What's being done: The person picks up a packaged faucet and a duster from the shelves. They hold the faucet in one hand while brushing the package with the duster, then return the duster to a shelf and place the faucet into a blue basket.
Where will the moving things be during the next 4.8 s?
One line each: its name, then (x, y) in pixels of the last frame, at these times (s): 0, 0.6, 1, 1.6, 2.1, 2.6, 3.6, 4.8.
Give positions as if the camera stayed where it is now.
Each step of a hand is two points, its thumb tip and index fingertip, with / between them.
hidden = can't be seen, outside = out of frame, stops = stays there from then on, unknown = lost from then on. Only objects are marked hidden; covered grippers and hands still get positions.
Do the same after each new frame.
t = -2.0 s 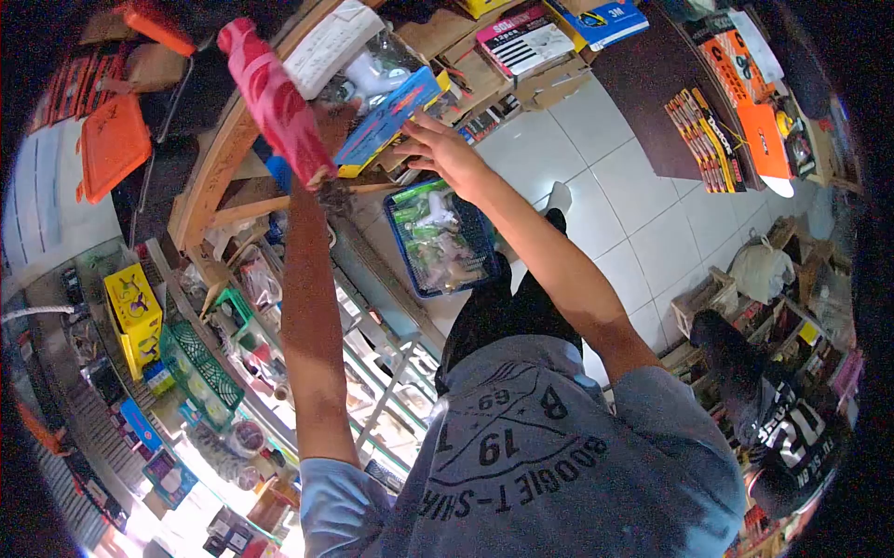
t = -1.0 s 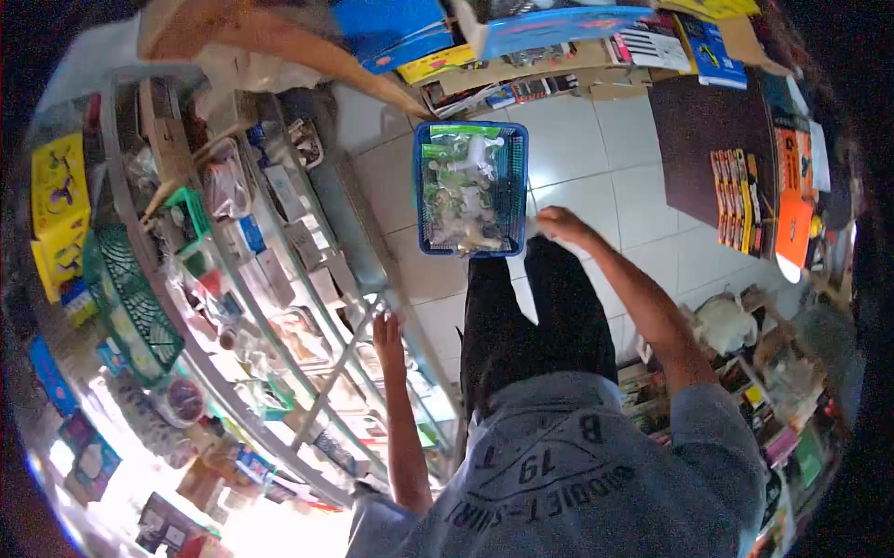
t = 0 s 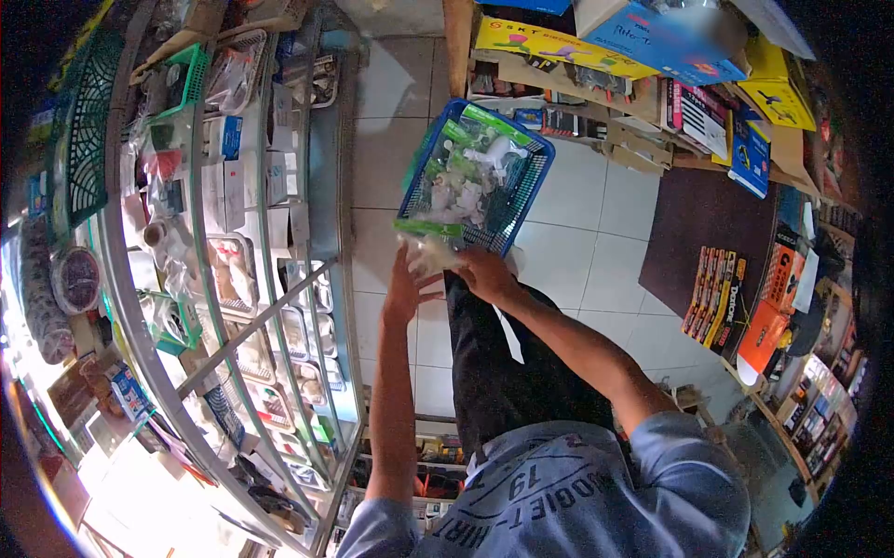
packaged white faucet with green header: (430, 246) (410, 251) (424, 266) (496, 275) (538, 325) (518, 346) outside (658, 38)
black feather duster with pink handle: outside outside outside outside outside outside (511, 201) (622, 200)
left hand: (402, 250)/(417, 253) (403, 274)/(397, 259) (402, 288)/(421, 263) (469, 304)/(499, 275) (489, 373)/(534, 331) (445, 415)/(511, 353) outside outside/(723, 71)
right hand: (457, 268)/(456, 254) (511, 220)/(530, 210) (512, 220)/(533, 206) (568, 350)/(592, 346) (626, 406)/(620, 390) unknown

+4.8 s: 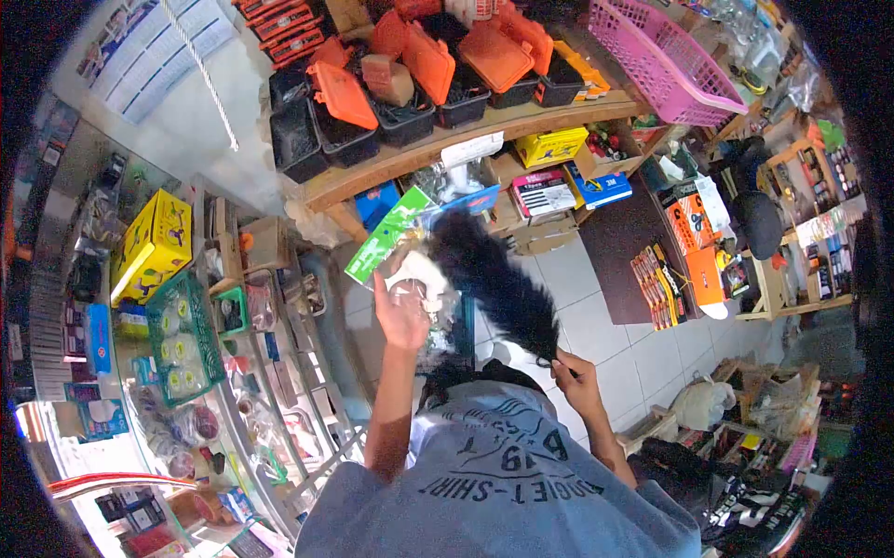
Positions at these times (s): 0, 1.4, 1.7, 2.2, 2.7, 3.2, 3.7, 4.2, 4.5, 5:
packaged white faucet with green header: (408, 257) (442, 249) (434, 244) (405, 229) (419, 240) (414, 252) (452, 285) (446, 292) stops
black feather duster with pink handle: (503, 290) (463, 306) (460, 301) (460, 302) (473, 329) (468, 333) (534, 214) (546, 199) (569, 199) (518, 183)
left hand: (375, 271)/(409, 268) (402, 297)/(418, 274) (364, 282)/(403, 256) (362, 269)/(408, 241) (373, 258)/(404, 230) (370, 271)/(408, 247) (466, 337)/(447, 272) (457, 346)/(444, 279) (460, 347)/(448, 276) (448, 348)/(449, 284)
right hand: (555, 364)/(549, 347) (544, 362)/(537, 345) (541, 364)/(532, 346) (537, 367)/(533, 348) (553, 370)/(549, 369) (552, 364)/(553, 371) (513, 306)/(509, 319) (516, 311)/(513, 320) (528, 306)/(527, 316) (515, 307)/(520, 309)

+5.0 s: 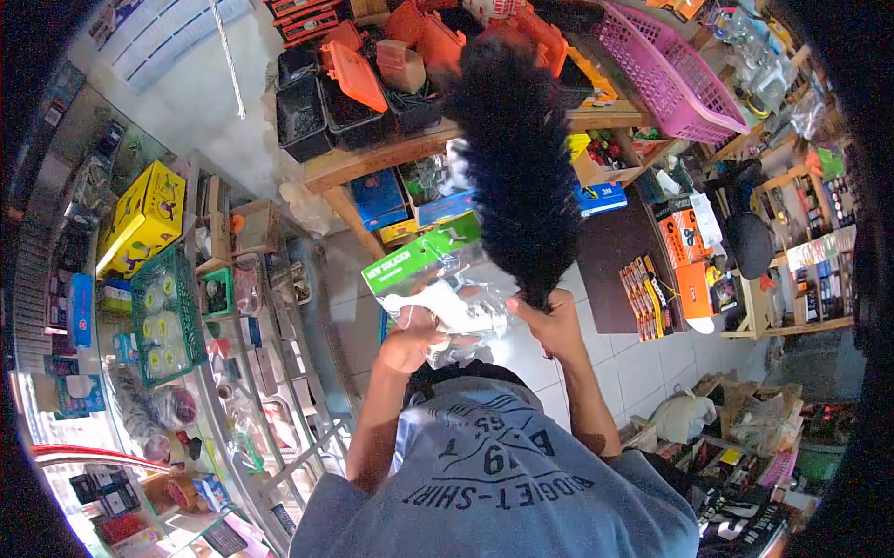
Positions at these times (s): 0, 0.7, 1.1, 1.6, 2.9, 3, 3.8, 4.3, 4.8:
packaged white faucet with green header: (444, 283) (395, 231) (402, 260) (402, 269) (401, 279) (429, 248) (388, 260) (401, 264) (386, 264)
black feather duster with pink handle: (520, 181) (436, 298) (475, 262) (474, 262) (465, 275) (431, 302) (465, 278) (483, 255) (480, 280)
left hand: (442, 340)/(445, 275) (364, 269)/(384, 255) (377, 281)/(403, 261) (386, 291)/(410, 278) (390, 307)/(411, 292) (383, 286)/(401, 280) (359, 267)/(387, 265) (367, 269)/(389, 261) (346, 265)/(377, 251)
right hand: (511, 303)/(515, 305) (530, 358)/(515, 330) (531, 350)/(522, 322) (530, 346)/(520, 324) (522, 361)/(513, 342) (523, 358)/(514, 339) (537, 348)/(529, 340) (531, 342)/(526, 341) (534, 356)/(530, 355)

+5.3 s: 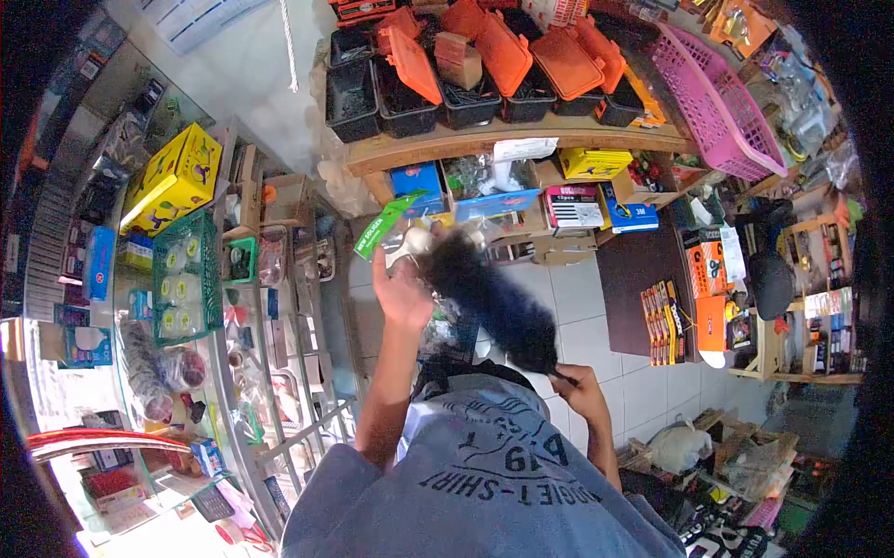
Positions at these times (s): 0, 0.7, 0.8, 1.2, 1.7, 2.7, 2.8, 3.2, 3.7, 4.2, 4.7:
packaged white faucet with green header: (412, 248) (440, 231) (444, 231) (449, 228) (395, 252) (474, 281) (481, 290) (503, 291) (492, 283) (470, 228) (462, 224)
black feather duster with pink handle: (496, 304) (459, 298) (456, 297) (442, 291) (467, 274) (562, 259) (576, 261) (586, 223) (409, 338) (474, 292) (481, 297)
left hand: (375, 249)/(414, 222) (368, 258)/(423, 223) (369, 255)/(422, 220) (379, 265)/(404, 240) (365, 257)/(404, 222) (393, 275)/(460, 262) (400, 280)/(470, 270) (445, 283)/(492, 281) (468, 293)/(481, 287) (426, 259)/(452, 246) (416, 252)/(440, 236)
right hand: (552, 378)/(548, 366) (524, 377)/(520, 362) (522, 374)/(518, 359) (515, 363)/(510, 346) (536, 350)/(531, 342) (555, 339)/(555, 359) (555, 347)/(553, 360) (550, 316)/(555, 332) (487, 364)/(486, 347) (531, 379)/(528, 344) (541, 383)/(538, 352)

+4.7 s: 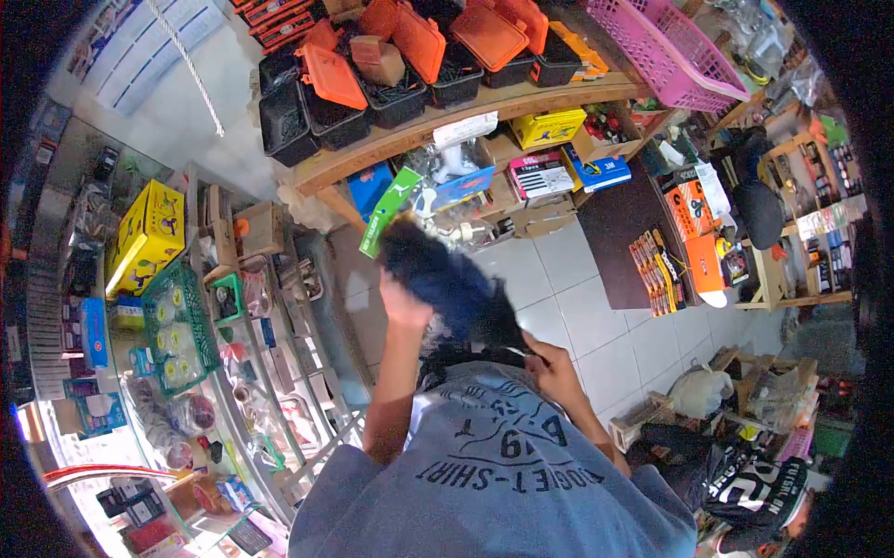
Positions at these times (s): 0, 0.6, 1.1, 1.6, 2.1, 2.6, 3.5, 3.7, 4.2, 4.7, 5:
packaged white faucet with green header: (419, 219) (397, 230) (433, 251) (411, 235) (415, 230) (410, 253) (381, 246) (382, 247) (380, 247) (384, 239) (378, 237)
black feather duster with pink handle: (454, 286) (501, 277) (586, 234) (492, 267) (516, 252) (466, 263) (487, 300) (495, 295) (491, 297) (494, 285) (470, 303)
left hand: (380, 256)/(399, 235) (365, 249)/(386, 223) (412, 276)/(424, 235) (389, 261)/(406, 243) (380, 252)/(405, 232) (382, 255)/(407, 235) (346, 265)/(358, 236) (346, 271)/(356, 236) (346, 267)/(357, 234) (350, 266)/(364, 233) (350, 264)/(358, 227)
right hand: (532, 360)/(522, 330) (550, 366)/(542, 345) (561, 318)/(566, 343) (521, 354)/(514, 339) (535, 339)/(528, 342) (509, 349)/(501, 329) (542, 378)/(536, 356) (539, 380)/(534, 354) (533, 382)/(529, 362) (530, 377)/(524, 359) (524, 375)/(514, 366)

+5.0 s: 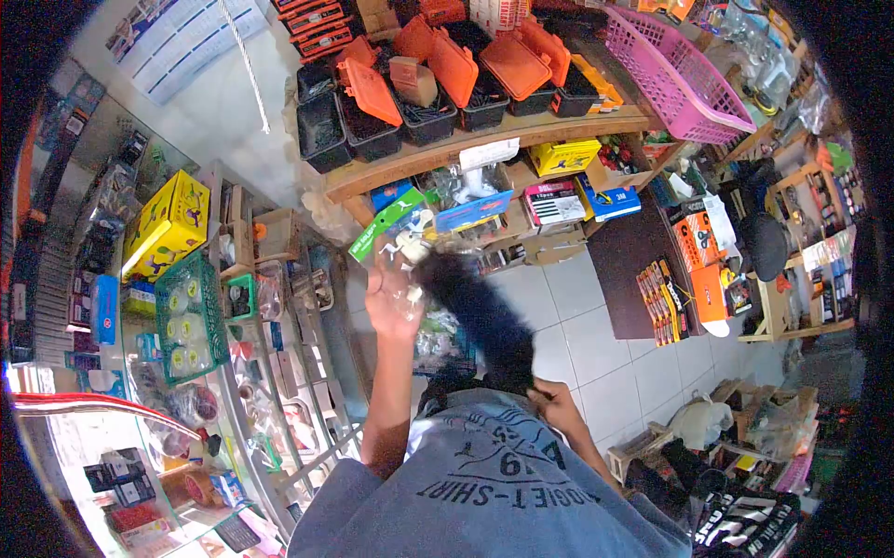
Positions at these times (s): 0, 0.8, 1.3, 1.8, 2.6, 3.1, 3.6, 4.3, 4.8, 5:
packaged white faucet with green header: (402, 247) (441, 228) (402, 264) (409, 277) (410, 273) (416, 272) (424, 283) (383, 268) (377, 266) (374, 255)
black feather duster with pink handle: (482, 318) (445, 302) (461, 288) (479, 282) (513, 295) (504, 296) (530, 266) (483, 303) (464, 295) (436, 324)
left hand: (373, 269)/(383, 236) (397, 277)/(429, 259) (367, 279)/(389, 258) (367, 286)/(395, 248) (359, 286)/(381, 253) (365, 286)/(386, 254) (370, 291)/(393, 256) (354, 286)/(362, 257) stops
right hand: (529, 390)/(521, 381) (511, 369)/(506, 351) (529, 357)/(521, 348) (539, 355)/(530, 347) (566, 371)/(558, 363) (561, 367)/(555, 367) (562, 343)/(556, 341) (529, 384)/(524, 365) (510, 378)/(505, 362) (507, 375)/(501, 359)

